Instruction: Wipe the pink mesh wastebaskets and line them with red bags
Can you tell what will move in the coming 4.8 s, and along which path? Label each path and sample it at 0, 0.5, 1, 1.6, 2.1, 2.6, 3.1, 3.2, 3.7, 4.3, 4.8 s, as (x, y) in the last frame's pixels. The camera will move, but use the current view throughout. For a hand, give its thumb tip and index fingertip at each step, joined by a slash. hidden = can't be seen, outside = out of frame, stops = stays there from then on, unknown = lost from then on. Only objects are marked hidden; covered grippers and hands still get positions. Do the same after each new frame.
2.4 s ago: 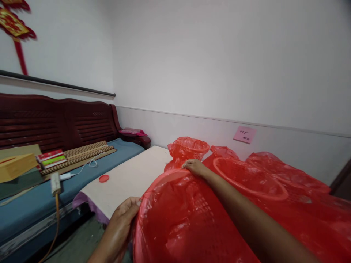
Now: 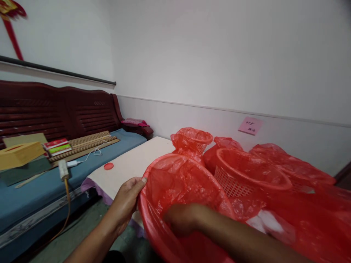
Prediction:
pale pink mesh wastebasket: (184, 212) (188, 213) (178, 213) (168, 207) (169, 208) (169, 206) (170, 207) (170, 207) (160, 208) (191, 188) (193, 186)
empty red plastic liner bag: (184, 197) (186, 199) (178, 199) (170, 193) (171, 191) (172, 184) (170, 186) (170, 186) (162, 194) (193, 172) (195, 169)
left hand: (150, 177)/(149, 186) (152, 179)/(153, 185) (145, 179)/(147, 183) (136, 178)/(139, 177) (127, 204)/(128, 201) (137, 198)/(137, 195) (145, 210)/(144, 204) (151, 218)/(148, 208) (140, 229)/(137, 219) (175, 189)/(171, 191) (178, 193)/(175, 195)

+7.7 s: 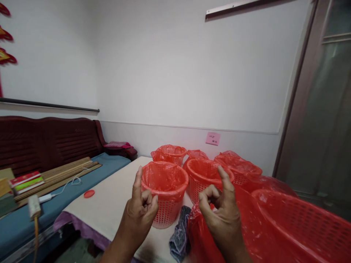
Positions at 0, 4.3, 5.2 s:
pale pink mesh wastebasket: (164, 195) (155, 206) (156, 204)
empty red plastic liner bag: (164, 179) (155, 193) (156, 189)
left hand: (158, 196)/(139, 169) (134, 192)/(130, 195) (137, 183)/(133, 180)
right hand: (202, 192)/(219, 168) (172, 232)/(171, 233) (182, 197)/(184, 199)

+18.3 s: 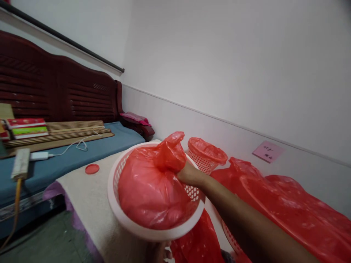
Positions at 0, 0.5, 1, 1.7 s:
filled red plastic bag: (154, 186) (172, 160) (163, 167) (162, 168)
right hand: (168, 171)/(168, 170) (189, 151)/(186, 152) (173, 163)/(174, 159) (144, 189)/(142, 188)

